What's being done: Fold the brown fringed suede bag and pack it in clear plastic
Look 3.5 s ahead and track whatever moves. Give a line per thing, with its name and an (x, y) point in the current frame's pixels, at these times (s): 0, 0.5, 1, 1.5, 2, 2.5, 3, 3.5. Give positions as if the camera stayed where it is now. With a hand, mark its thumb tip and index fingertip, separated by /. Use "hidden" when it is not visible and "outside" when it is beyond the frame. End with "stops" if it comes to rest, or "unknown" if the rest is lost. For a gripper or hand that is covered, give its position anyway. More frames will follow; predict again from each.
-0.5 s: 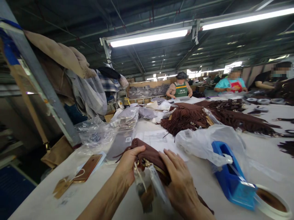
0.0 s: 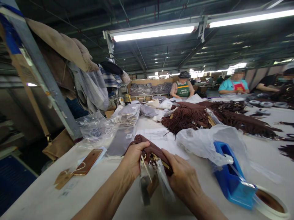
brown fringed suede bag: (154, 156) (145, 179) (145, 179) (152, 162) (154, 160) (155, 187) (157, 184) (159, 185)
strap in clear plastic sleeve: (163, 182) (119, 215) hidden hidden hidden hidden hidden hidden
right hand: (166, 165)/(163, 152) (180, 184)/(169, 174) (180, 186)/(166, 177) (179, 157)/(181, 159) (190, 171)/(174, 162) (198, 209)/(182, 195) unknown

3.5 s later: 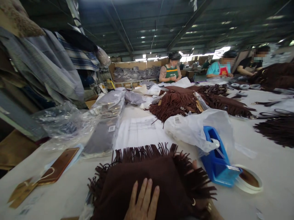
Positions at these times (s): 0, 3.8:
brown fringed suede bag: (145, 183) (147, 172)
left hand: (151, 203)/(157, 189) (143, 190)/(133, 165)
right hand: (172, 170)/(167, 155) (158, 178)/(152, 169)

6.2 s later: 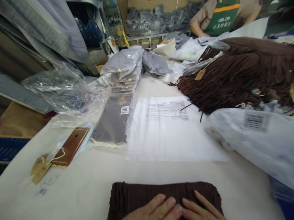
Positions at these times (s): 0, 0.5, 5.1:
brown fringed suede bag: (167, 208) outside hidden

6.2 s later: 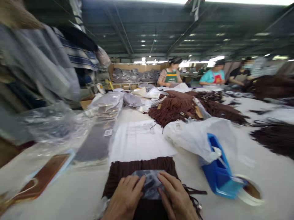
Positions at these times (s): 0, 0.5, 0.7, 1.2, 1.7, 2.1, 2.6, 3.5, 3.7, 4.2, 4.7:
brown fringed suede bag: (145, 186) (142, 181) (144, 181) (152, 173) (147, 181) stops
left hand: (140, 189)/(146, 178) (140, 188)/(146, 178) (140, 196)/(143, 179) (128, 162)/(128, 167) (106, 151)/(112, 146) (113, 151)/(118, 145) (141, 158)/(136, 147) (120, 146)/(122, 147) (109, 152)/(113, 153) (109, 154)/(112, 150) (114, 158)/(115, 159)
right hand: (163, 193)/(158, 178) (240, 199)/(239, 190) unknown

